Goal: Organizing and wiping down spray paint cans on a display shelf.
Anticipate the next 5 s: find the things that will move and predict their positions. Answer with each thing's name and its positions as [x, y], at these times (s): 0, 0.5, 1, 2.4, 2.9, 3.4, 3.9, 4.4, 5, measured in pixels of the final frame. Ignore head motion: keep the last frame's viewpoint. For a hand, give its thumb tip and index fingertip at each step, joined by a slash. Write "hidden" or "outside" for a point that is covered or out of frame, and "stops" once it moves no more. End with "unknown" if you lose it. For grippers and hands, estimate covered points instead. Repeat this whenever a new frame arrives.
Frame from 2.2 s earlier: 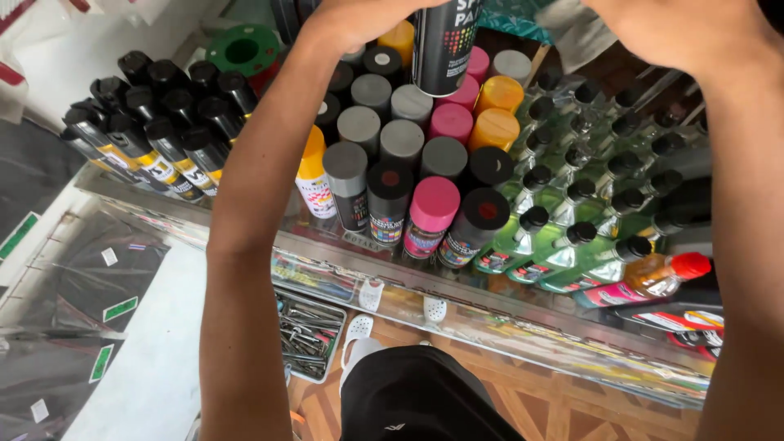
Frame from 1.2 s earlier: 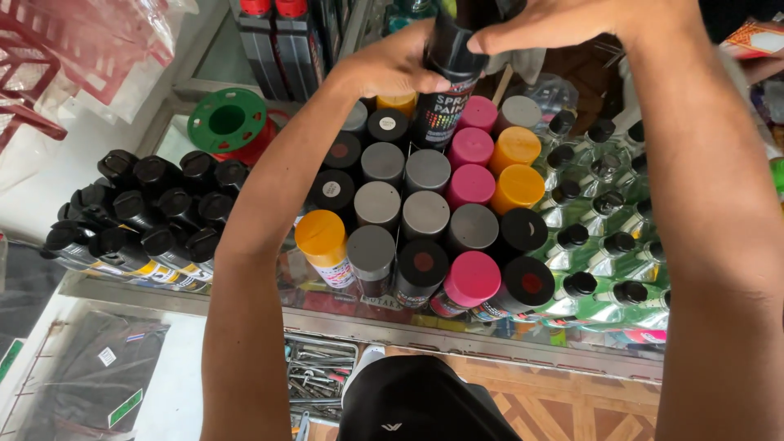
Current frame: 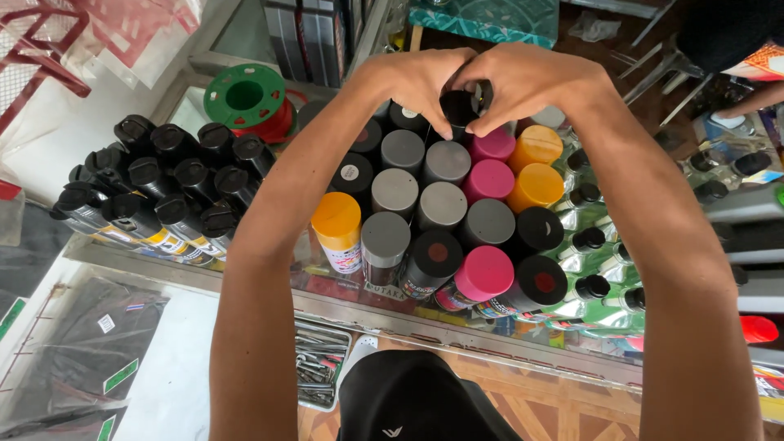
black spray paint can with grey cap: hidden hidden hidden [477, 50] [476, 114] [474, 234] [465, 406] [458, 401] [482, 420]
dark grey wiping cloth: hidden hidden hidden hidden hidden outside [511, 425] outside outside
left hand: [440, 137]/[471, 76] [427, 144]/[456, 81] [430, 141]/[461, 67] [497, 51]/outside unknown
right hand: [479, 130]/[459, 91] [468, 146]/[452, 105] [471, 141]/[453, 105] [499, 56]/[521, 46] unknown

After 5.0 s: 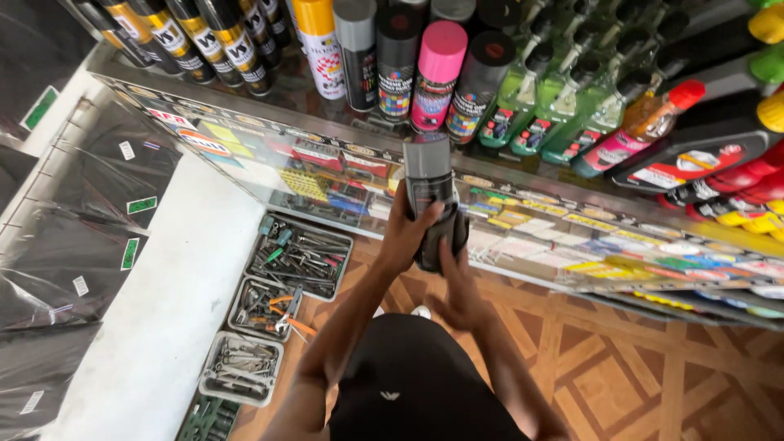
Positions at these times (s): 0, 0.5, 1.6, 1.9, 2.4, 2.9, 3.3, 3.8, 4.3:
black spray paint can with grey cap: [431, 200] [423, 185] [468, 197] [453, 169] [458, 183] [468, 197] [447, 191] [449, 198] [450, 186]
dark grey wiping cloth: [446, 241] [437, 232] [499, 174] [459, 218] [475, 213] [486, 214] [464, 235] [469, 238] [465, 233]
left hand: [446, 204]/[434, 179] [412, 178]/[412, 161] [467, 196]/[467, 175] [438, 164]/[439, 146] [465, 196]/[455, 162] [474, 200]/[468, 187] [467, 201]/[453, 180] [473, 209]/[459, 183] [462, 194]/[450, 165]
right hand: [424, 297]/[439, 242] [409, 291]/[417, 237] [459, 219]/[491, 167] [430, 270]/[445, 217] [447, 261]/[477, 198] [443, 254]/[481, 196] [443, 283]/[465, 217] [435, 291]/[463, 233] [435, 287]/[457, 235]

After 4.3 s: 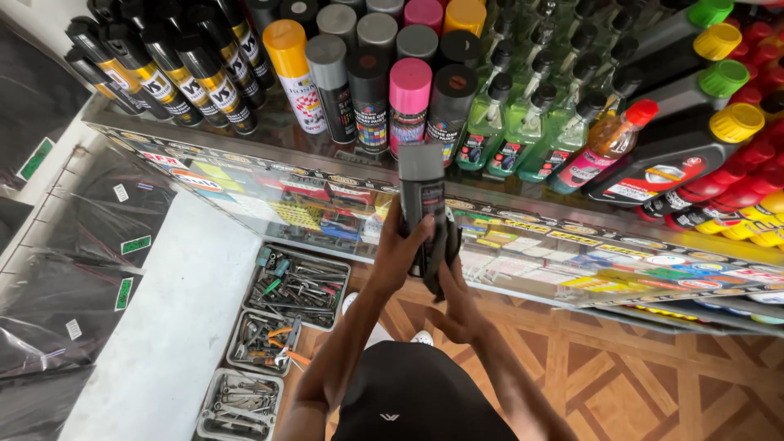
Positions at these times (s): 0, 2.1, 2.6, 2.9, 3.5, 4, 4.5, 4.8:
black spray paint can with grey cap: [424, 211] [403, 220] [413, 235] [391, 221] [426, 243] [437, 264] [428, 260] [424, 260]
dark grey wiping cloth: [443, 255] [426, 309] [442, 227] [415, 264] [454, 212] [437, 201] [437, 218] [447, 207]
left hand: [435, 218]/[423, 191] [429, 235]/[405, 209] [421, 240]/[416, 224] [391, 221]/[384, 200] [439, 256]/[426, 225] [451, 293]/[442, 246] [445, 286]/[420, 243] [436, 288]/[422, 244]
right hand: [418, 310]/[435, 257] [466, 323]/[429, 259] [414, 288]/[432, 238] [390, 302]/[413, 249] [425, 267]/[450, 216] [481, 243]/[468, 198] [420, 271]/[420, 222] [434, 255]/[450, 211]

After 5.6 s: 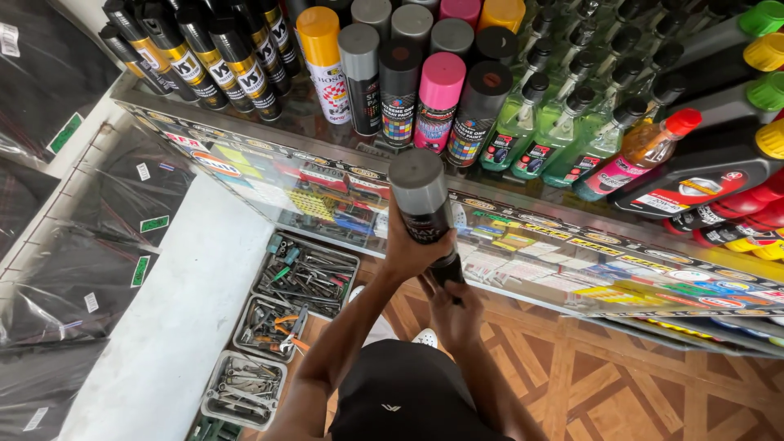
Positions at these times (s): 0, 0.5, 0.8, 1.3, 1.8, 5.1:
black spray paint can with grey cap: [425, 211] [416, 206] [450, 225] [415, 216] [450, 240] outside
dark grey wiping cloth: [446, 274] [480, 237] [474, 155] [438, 268] [478, 198] hidden
left hand: [457, 241]/[419, 185] [448, 230]/[417, 186] [462, 244]/[451, 211] [447, 232]/[418, 204] [465, 270]/[453, 233] outside
right hand: [453, 284]/[444, 251] [474, 271]/[480, 239] [454, 238]/[478, 173] [436, 267]/[434, 247] [478, 256]/[480, 206] outside

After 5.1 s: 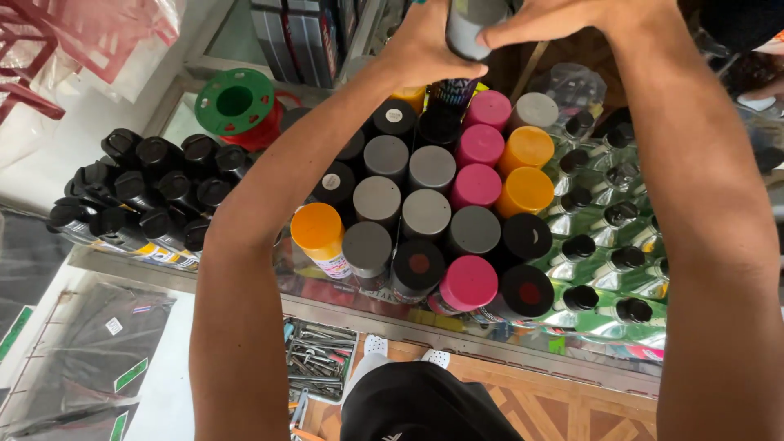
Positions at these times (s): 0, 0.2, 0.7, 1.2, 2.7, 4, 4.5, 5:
black spray paint can with grey cap: [463, 55] [472, 70] [466, 90] [463, 99] [418, 166] hidden hidden hidden
black spray paint can with grey cap: [369, 256] [369, 256] [369, 256] [369, 256] [388, 294] outside outside outside
left hand: [481, 70]/[475, 9] [482, 89]/[477, 40] [453, 116]/[454, 64] [449, 116]/[445, 86] [346, 309]/[343, 287] outside outside outside
right hand: [490, 45]/[511, 30] [495, 70]/[490, 38] [482, 111]/[466, 82] [479, 120]/[471, 99] [386, 315]/[390, 265] outside outside outside

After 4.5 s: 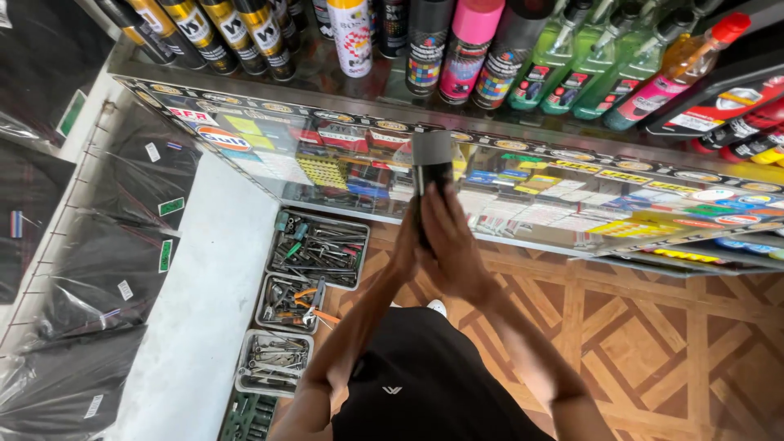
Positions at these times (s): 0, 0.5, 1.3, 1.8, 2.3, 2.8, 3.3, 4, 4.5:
black spray paint can with grey cap: [432, 186] [382, 186] [388, 188] [399, 179] [415, 175] [404, 187] [399, 188] [394, 191] [401, 184]
dark grey wiping cloth: [431, 218] [374, 232] [374, 170] [390, 194] [407, 183] [394, 194] [393, 195] [395, 230] [408, 233]
left hand: [418, 206]/[427, 192] [353, 197]/[370, 179] [367, 198]/[372, 176] [385, 195]/[388, 173] [397, 184]/[399, 165] [390, 193]/[395, 178] [390, 194]/[391, 175] [394, 194]/[393, 174] [407, 183]/[397, 167]
right hand: [417, 245]/[422, 203] [360, 261]/[365, 214] [356, 224]/[370, 160] [369, 242]/[390, 175] [386, 224]/[404, 162] [375, 230]/[396, 168] [375, 231]/[393, 166] [380, 260]/[402, 203] [400, 262]/[416, 202]

